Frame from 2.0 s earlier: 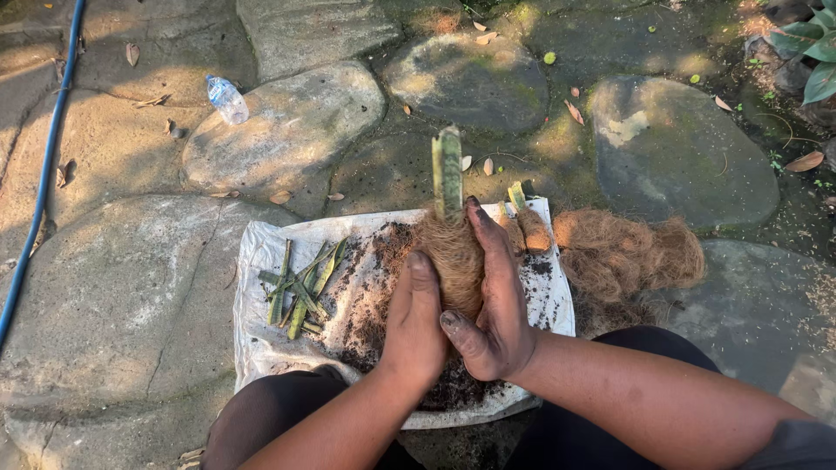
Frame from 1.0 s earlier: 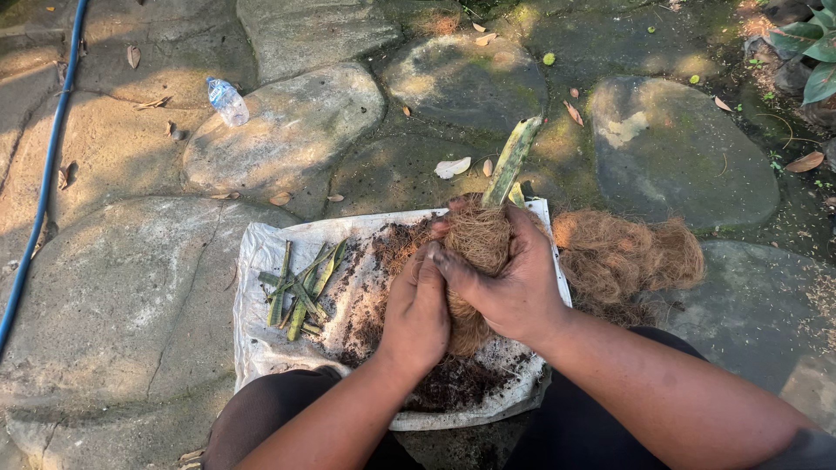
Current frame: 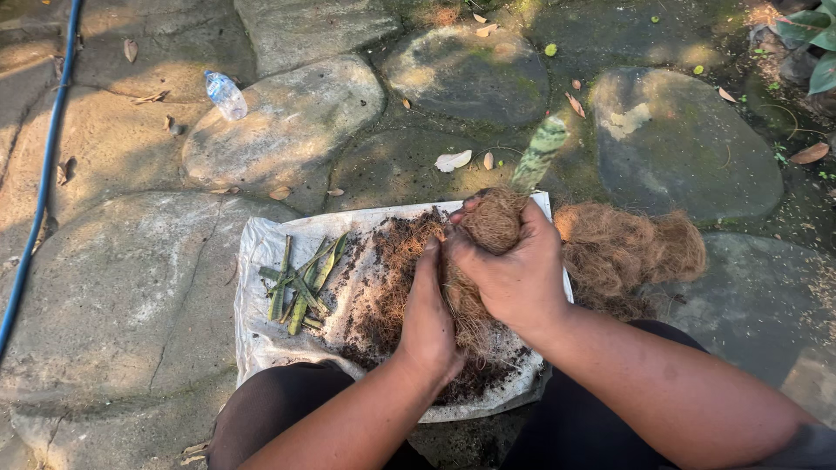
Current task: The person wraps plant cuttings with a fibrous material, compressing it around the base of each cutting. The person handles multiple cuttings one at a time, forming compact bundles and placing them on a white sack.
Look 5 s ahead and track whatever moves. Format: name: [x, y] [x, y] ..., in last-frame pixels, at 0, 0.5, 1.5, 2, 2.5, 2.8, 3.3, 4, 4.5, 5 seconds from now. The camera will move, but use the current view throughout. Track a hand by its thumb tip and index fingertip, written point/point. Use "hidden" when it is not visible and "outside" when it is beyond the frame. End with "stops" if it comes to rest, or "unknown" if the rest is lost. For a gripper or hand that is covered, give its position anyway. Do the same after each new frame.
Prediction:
plant cutting wrapped in brown coir fiber: [489, 235] [487, 251] [481, 254] [482, 246] [468, 245] [469, 247] [463, 246] [464, 250] [462, 254] [470, 258]
left hand: [426, 251]/[462, 239] [440, 254]/[479, 242] [427, 252]/[459, 236] [426, 247]/[457, 233] [411, 238]/[446, 227] [422, 248]/[465, 237] [418, 245]/[460, 227] [425, 254]/[457, 243] [427, 243]/[477, 259] [427, 258]/[462, 267]
right hand: [455, 241]/[472, 215] [451, 268]/[462, 226] [445, 262]/[464, 235] [448, 256]/[463, 230] [431, 261]/[450, 225] [434, 280]/[441, 236] [429, 272]/[439, 230] [437, 279]/[449, 230] [448, 284]/[435, 234] [449, 295]/[436, 243]

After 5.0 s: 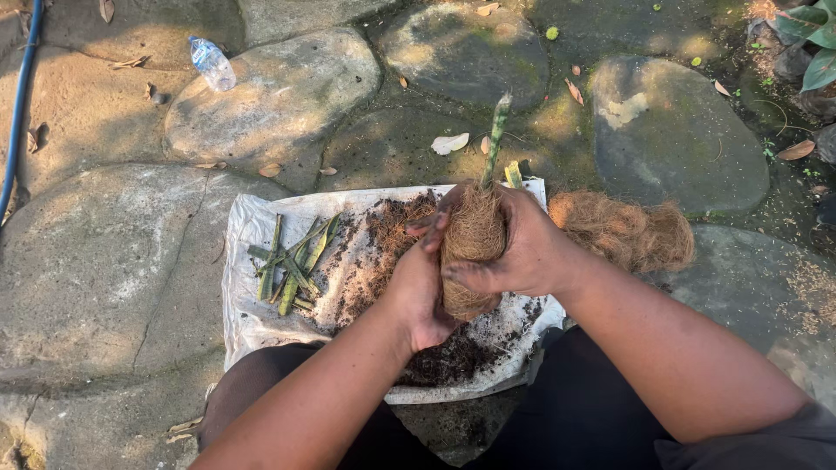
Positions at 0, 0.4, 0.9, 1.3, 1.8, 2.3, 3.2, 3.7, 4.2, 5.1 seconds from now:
plant cutting wrapped in brown coir fiber: [474, 239] [470, 238] [470, 239] [469, 235] [470, 223] [470, 220] [463, 219] [463, 248] [468, 243] [472, 220]
left hand: [428, 239]/[463, 248] [428, 229]/[469, 239] [434, 226]/[475, 237] [430, 226]/[471, 244] [426, 215]/[474, 208] [407, 204]/[449, 186] [417, 217]/[456, 197] [430, 230]/[481, 246] [433, 235]/[480, 248] [415, 218]/[467, 210]
right hand: [455, 275]/[443, 222] [456, 281]/[441, 218] [442, 273]/[439, 213] [449, 281]/[444, 209] [436, 261]/[444, 212] [428, 247]/[447, 201] [426, 265]/[440, 209] [443, 297]/[433, 223] [439, 295]/[430, 242] [431, 258]/[444, 204]

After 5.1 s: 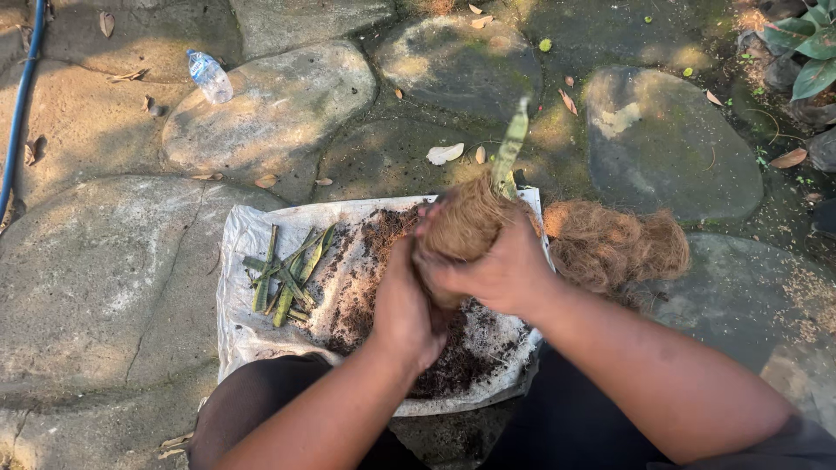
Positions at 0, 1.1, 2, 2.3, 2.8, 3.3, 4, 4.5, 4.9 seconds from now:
plant cutting wrapped in brown coir fiber: [464, 230] [448, 238] [467, 248] [479, 254] [480, 252] [469, 252] [456, 256] [451, 257] [455, 247]
left hand: [407, 227]/[459, 219] [405, 241]/[449, 227] [418, 247]/[463, 245] [428, 243]/[476, 240] [430, 250]/[471, 247] [431, 248]/[476, 239] [420, 244]/[461, 230] [421, 262]/[463, 255] [420, 245]/[463, 234]
right hand: [423, 268]/[436, 214] [426, 268]/[519, 155] [436, 280]/[448, 215] [451, 282]/[461, 219] [450, 277]/[459, 238] [439, 274]/[444, 243] [424, 288]/[434, 244] [434, 287]/[427, 241] [433, 281]/[438, 230]

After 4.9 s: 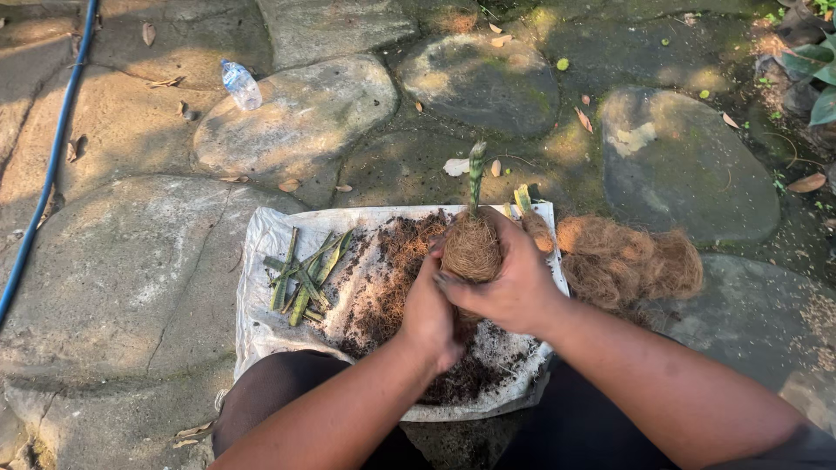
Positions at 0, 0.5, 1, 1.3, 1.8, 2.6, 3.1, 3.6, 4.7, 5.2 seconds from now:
plant cutting wrapped in brown coir fiber: [470, 252] [479, 256] [489, 255] [479, 235] [479, 242] [476, 236] [468, 238] [476, 247] [484, 212] [566, 223]
left hand: [437, 249]/[478, 240] [437, 253]/[472, 250] [463, 241]/[510, 273] [432, 238]/[466, 231] [447, 246]/[484, 240] [440, 242]/[475, 244] [436, 241]/[479, 235] [443, 244]/[484, 255] [400, 212]/[425, 201] [394, 200]/[434, 192]
right hand: [448, 283]/[455, 234] [455, 284]/[453, 238] [465, 289]/[459, 241] [445, 263]/[457, 225] [464, 274]/[463, 229] [456, 258]/[469, 226] [446, 276]/[454, 232] [471, 285]/[461, 225] [475, 238]/[498, 185] [540, 239]/[580, 223]

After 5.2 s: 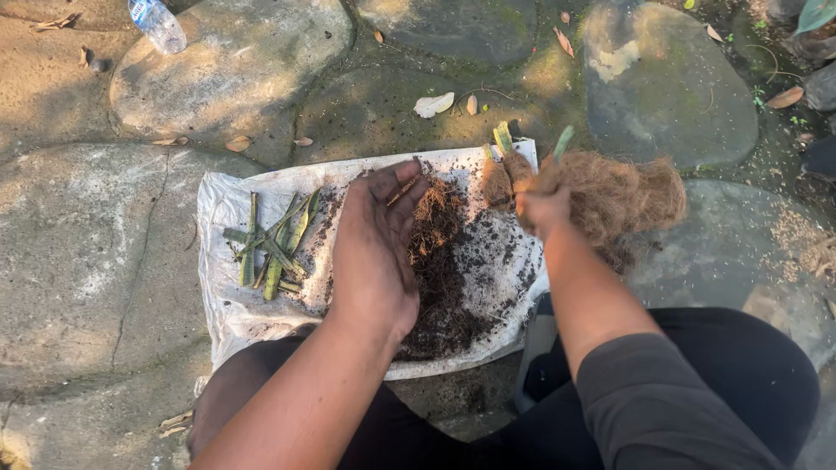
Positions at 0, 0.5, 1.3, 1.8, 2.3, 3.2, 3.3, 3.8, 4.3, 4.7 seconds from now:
plant cutting wrapped in brown coir fiber: [545, 184] [516, 193] [530, 240] stops
dark clump of soil and fibers: hidden hidden hidden [427, 245] [472, 190] [431, 252] [426, 249] [429, 256] [432, 257] [443, 250]
left hand: [359, 183]/[404, 169] [368, 176]/[404, 169] [359, 176]/[395, 162] [351, 187]/[390, 180] [361, 205]/[403, 186] [394, 199]/[433, 174] [383, 206]/[428, 177] [393, 204]/[453, 180] [396, 210]/[451, 177] [401, 198]/[460, 180]
right hand: [516, 198]/[556, 178] [498, 218]/[539, 212] [385, 253]/[381, 252] [433, 264]/[421, 223] [473, 222]/[468, 157] [465, 247]/[451, 220] [469, 229]/[454, 196] [448, 231]/[425, 227] [455, 225]/[423, 235] [451, 227]/[427, 227]

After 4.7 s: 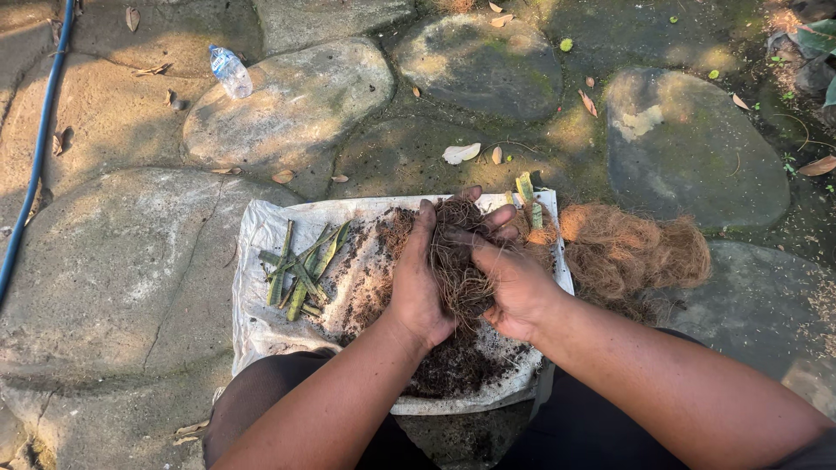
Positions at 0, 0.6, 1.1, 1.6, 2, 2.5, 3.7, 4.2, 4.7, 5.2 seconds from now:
dark clump of soil and fibers: [460, 258] [449, 254] [464, 253] [448, 245] [457, 250] [437, 242] [447, 250] [462, 254] [474, 261] [468, 265]
left hand: [424, 207]/[480, 195] [408, 197]/[461, 177] [427, 217]/[471, 193] [414, 209]/[454, 188] [418, 214]/[463, 195] [401, 207]/[445, 188] [415, 210]/[464, 198] [435, 216]/[476, 199] [451, 237]/[487, 214] [460, 268]/[493, 205]
right hand: [469, 239]/[446, 238] [466, 236]/[432, 254] [453, 255]/[439, 256] [455, 277]/[433, 262] [456, 278]/[443, 263] [444, 280]/[429, 265] [484, 249]/[459, 232] [476, 256]/[460, 242] [470, 278]/[458, 261] [523, 207]/[455, 216]

